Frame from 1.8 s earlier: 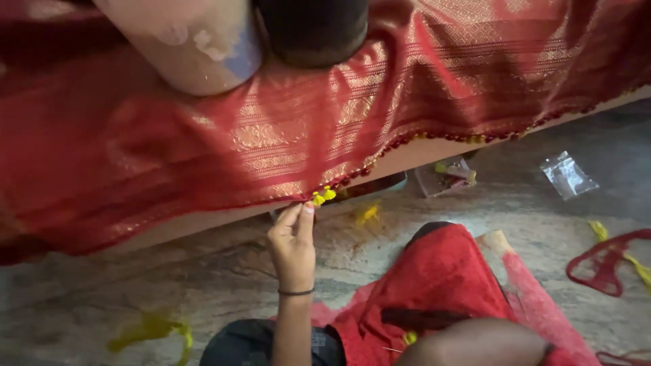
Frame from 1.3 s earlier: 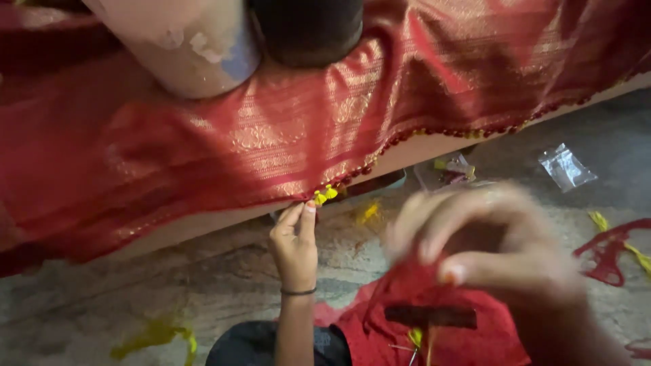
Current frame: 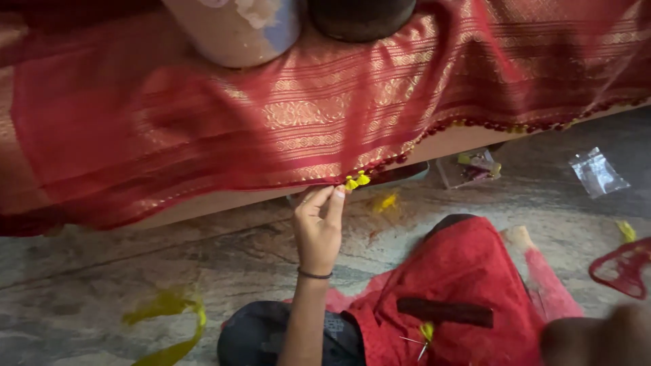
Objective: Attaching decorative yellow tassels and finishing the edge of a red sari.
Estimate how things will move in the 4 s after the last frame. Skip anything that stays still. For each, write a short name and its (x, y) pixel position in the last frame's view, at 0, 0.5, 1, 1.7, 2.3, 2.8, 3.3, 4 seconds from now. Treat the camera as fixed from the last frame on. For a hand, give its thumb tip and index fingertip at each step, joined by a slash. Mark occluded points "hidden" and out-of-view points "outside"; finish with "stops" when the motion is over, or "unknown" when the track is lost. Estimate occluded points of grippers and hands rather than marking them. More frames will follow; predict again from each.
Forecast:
red sari with gold border: (320, 107) (314, 103) (315, 105) (313, 112) (314, 105) (311, 99) (314, 102) (317, 91)
thin gold thread: (474, 345) (474, 345) hidden hidden hidden (333, 178) hidden hidden
left hand: (339, 189)/(343, 190) (338, 186)/(342, 187) (339, 185)/(342, 185) (339, 188)/(343, 188) (337, 189)/(333, 182) (333, 187)/(338, 183) (332, 187)/(325, 179) (336, 180)/(331, 177)

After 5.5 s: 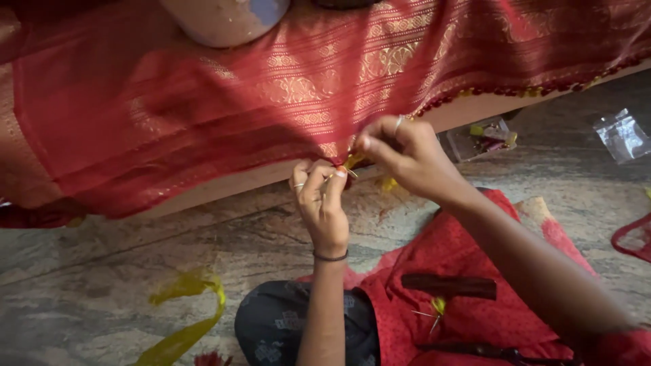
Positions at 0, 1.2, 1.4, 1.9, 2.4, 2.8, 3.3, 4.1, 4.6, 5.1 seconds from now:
red sari with gold border: (315, 87) (310, 82) (308, 77) (329, 85) (319, 88) (313, 89) (324, 83) (322, 80) (339, 88) (346, 85)
dark red thread bundle with needle: (348, 181) (348, 179) (350, 183) (364, 174) (355, 178) hidden hidden (356, 172) (361, 179) (354, 166)
thin gold thread: (350, 169) (345, 165) (350, 161) (346, 161) (342, 161) (353, 166) (337, 174) (344, 162) (354, 151) (351, 154)
left hand: (341, 172)/(340, 179) (335, 170)/(334, 161) (343, 166)/(344, 160) (352, 163)/(349, 159) (331, 159)/(330, 161) (348, 168)/(344, 163) (338, 164)/(333, 162) (324, 161)/(347, 175) (354, 155)/(351, 171) (365, 163)/(346, 158)
right hand: (362, 152)/(360, 150) (362, 165)/(357, 164) (358, 173)/(361, 170) (365, 162)/(359, 149) (366, 164)/(367, 164) (363, 161)/(364, 157) (352, 160)/(348, 152) (373, 141)/(372, 139) (362, 150)/(362, 149) (474, 338)/(480, 337)

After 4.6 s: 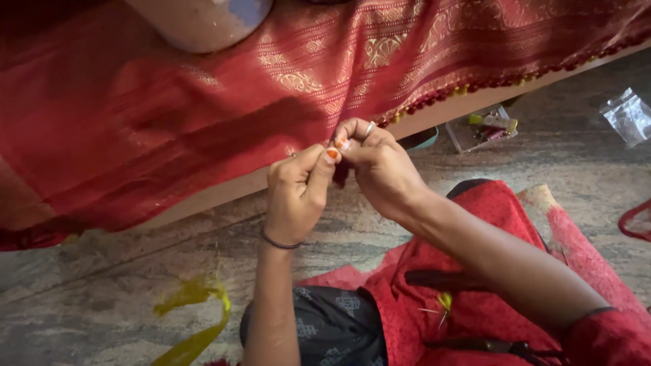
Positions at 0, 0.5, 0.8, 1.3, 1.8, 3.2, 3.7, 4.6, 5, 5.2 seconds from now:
large black-handled scissors: (503, 348) (503, 348) (521, 335) (526, 300) (454, 227) (465, 162) (425, 153) (431, 150) (452, 150) (510, 225)
dark red thread bundle with needle: (342, 173) (338, 159) (347, 172) (340, 171) (325, 172) (343, 188) (341, 193) (344, 192) (344, 187) (337, 188)
thin gold thread: (332, 145) (332, 148) (328, 155) (321, 166) (317, 167) hidden hidden hidden hidden hidden
left hand: (331, 150)/(331, 166) (347, 156)/(327, 153) (328, 158)/(322, 166) (311, 175)/(316, 174) (308, 177)/(310, 180) (331, 162)/(345, 163) (331, 171)/(343, 165) (336, 170)/(348, 167) (332, 169)/(345, 170) (324, 172)/(336, 171)
right hand: (340, 144)/(341, 142) (474, 323)/(479, 322) (533, 356)/(515, 350) (542, 320)/(527, 311) (467, 265)/(463, 253) (498, 200)/(497, 172) (462, 195)/(460, 156) (471, 188)/(458, 150) (494, 187)/(479, 158) (529, 262)/(537, 241)

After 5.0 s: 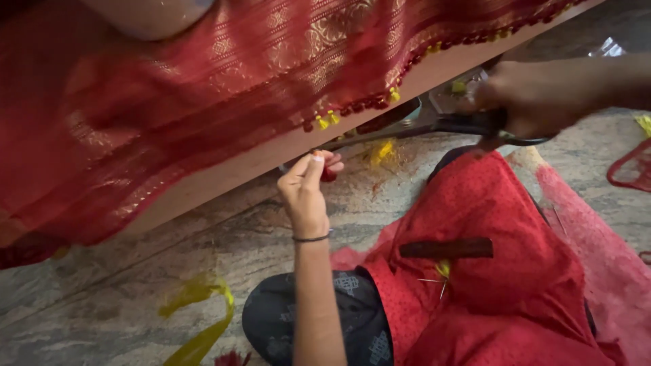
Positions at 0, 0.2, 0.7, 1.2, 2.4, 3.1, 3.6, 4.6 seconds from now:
red sari with gold border: (285, 61) (285, 61) (285, 61) (285, 61) (254, 68) (274, 62) (269, 70) (280, 64)
large black-handled scissors: (437, 125) (503, 197) (497, 304) stops
dark red thread bundle with needle: (329, 174) (323, 176) (353, 167) (456, 188) hidden (464, 198) stops
left hand: (317, 157)/(331, 156) (309, 161)/(323, 158) (335, 156)/(346, 151) (310, 151)/(309, 150) (305, 146)/(306, 141) (290, 160)/(295, 144) (296, 145)/(295, 134) (312, 135)/(320, 125)
right hand: (484, 159)/(467, 130) (524, 231)/(532, 210) (379, 199)/(374, 171) (482, 211)/(483, 220) (339, 122)/(332, 124) (392, 107)/(373, 91) (320, 144)/(316, 136) (340, 129)/(337, 117)

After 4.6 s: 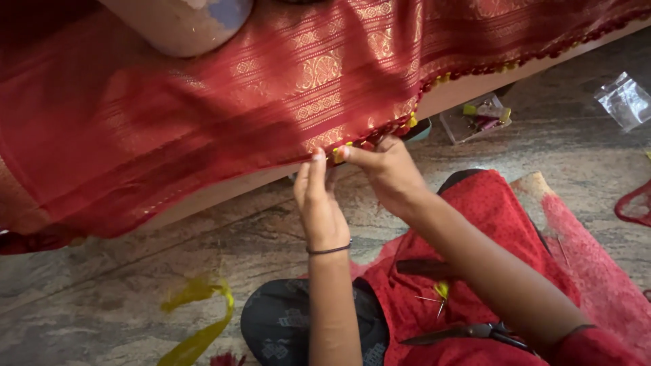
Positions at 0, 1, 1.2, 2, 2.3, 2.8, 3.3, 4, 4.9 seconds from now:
red sari with gold border: (295, 85) (305, 86) (306, 84) (311, 82) (309, 82) (284, 92) stops
dark red thread bundle with needle: (463, 225) (463, 225) (463, 225) (463, 225) (455, 222) (344, 198) (333, 174) (322, 200) (322, 209)
left hand: (319, 155)/(327, 146) (344, 158)/(341, 158) (347, 157)/(344, 151) (367, 155)/(370, 147) (345, 171)/(333, 155) (307, 168)/(307, 172) (304, 170)/(306, 173) stops
right hand: (346, 151)/(344, 140) (365, 151)/(364, 134) (366, 155)/(371, 130) (521, 265)/(515, 264) (467, 229)/(464, 225) (333, 178)/(331, 178) (327, 174)/(323, 172) (322, 178)/(314, 176) (322, 182)/(315, 184)

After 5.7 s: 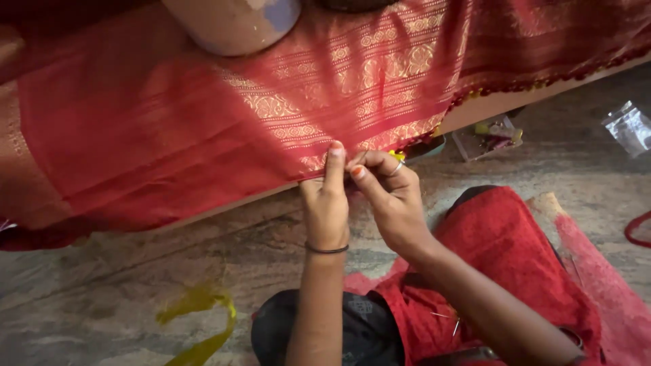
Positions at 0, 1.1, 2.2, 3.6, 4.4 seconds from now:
dark red thread bundle with needle: (351, 187) (363, 169) (355, 163) (349, 169) (355, 188)
left hand: (334, 147)/(351, 162) (354, 165)/(363, 154) (342, 157)/(353, 151) (336, 178)/(355, 166) (350, 179)/(337, 189)
right hand: (355, 171)/(351, 168) (362, 142)/(359, 138) (349, 119)/(347, 116) (357, 98)/(358, 94) (369, 250)/(363, 246)

